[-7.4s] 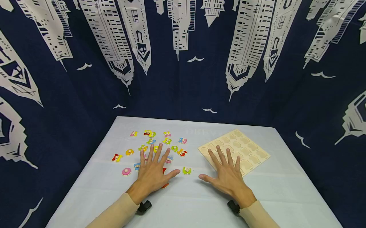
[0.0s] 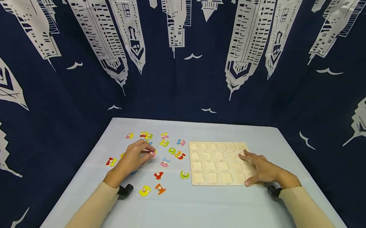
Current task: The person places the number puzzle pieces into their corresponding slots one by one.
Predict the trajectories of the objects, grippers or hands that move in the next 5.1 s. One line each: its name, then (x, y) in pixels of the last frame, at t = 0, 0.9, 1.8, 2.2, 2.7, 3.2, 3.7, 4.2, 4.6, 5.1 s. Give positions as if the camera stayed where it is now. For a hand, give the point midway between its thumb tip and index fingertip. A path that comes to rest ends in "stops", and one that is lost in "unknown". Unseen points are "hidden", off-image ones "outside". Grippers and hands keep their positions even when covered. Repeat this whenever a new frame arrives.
pink number 0 piece: (152, 155) (194, 147) stops
orange number 1 piece: (160, 189) (160, 189) (160, 189) (160, 189) (160, 189) (161, 190) (168, 181) (186, 161) (198, 149) (204, 146)
left hand: (158, 155) (200, 146) (200, 147) (187, 152) (170, 180) (164, 190) (172, 181) (190, 161) (202, 149) (208, 145)

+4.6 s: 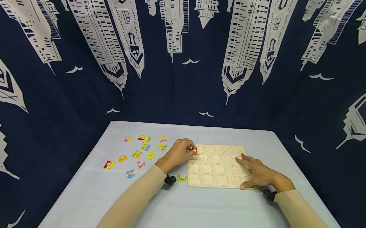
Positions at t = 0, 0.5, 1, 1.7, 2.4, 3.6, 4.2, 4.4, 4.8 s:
left hand: (199, 151) (205, 148) (205, 148) (204, 149) (200, 150) (144, 167) (137, 173) stops

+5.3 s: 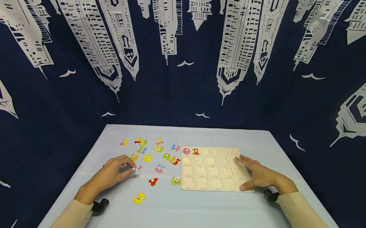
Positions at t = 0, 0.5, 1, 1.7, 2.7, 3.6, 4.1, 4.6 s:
blue number 2 piece: (136, 170) (156, 160) (183, 153) (205, 151) stops
left hand: (139, 171) (159, 161) (185, 153) (208, 150) (210, 152) (190, 158) (182, 180) (181, 183)

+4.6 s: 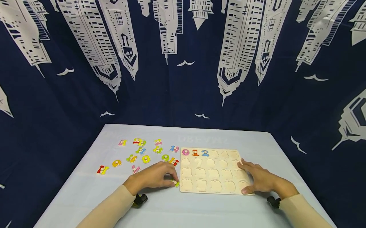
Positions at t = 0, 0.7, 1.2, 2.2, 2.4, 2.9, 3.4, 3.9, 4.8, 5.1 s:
green number 3 piece: (176, 184) (175, 183) (180, 175) (212, 158) (215, 154) stops
left hand: (180, 184) (179, 184) (185, 175) (217, 156) (219, 154) (220, 154) (220, 153) (217, 153) (183, 158) (168, 163)

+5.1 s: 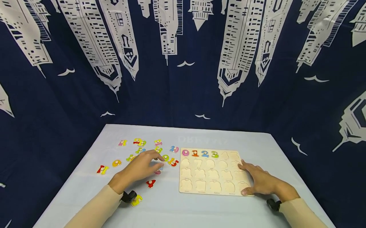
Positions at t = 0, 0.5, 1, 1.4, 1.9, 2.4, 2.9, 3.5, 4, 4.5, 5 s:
red number 4 piece: (151, 184) (151, 183) (151, 183) (158, 177) (183, 165) (212, 158) (224, 157) stops
left hand: (167, 164) (157, 184) (156, 183) (163, 177) (188, 164) (216, 157) (228, 157) (229, 155) (227, 156) (216, 157) (194, 160)

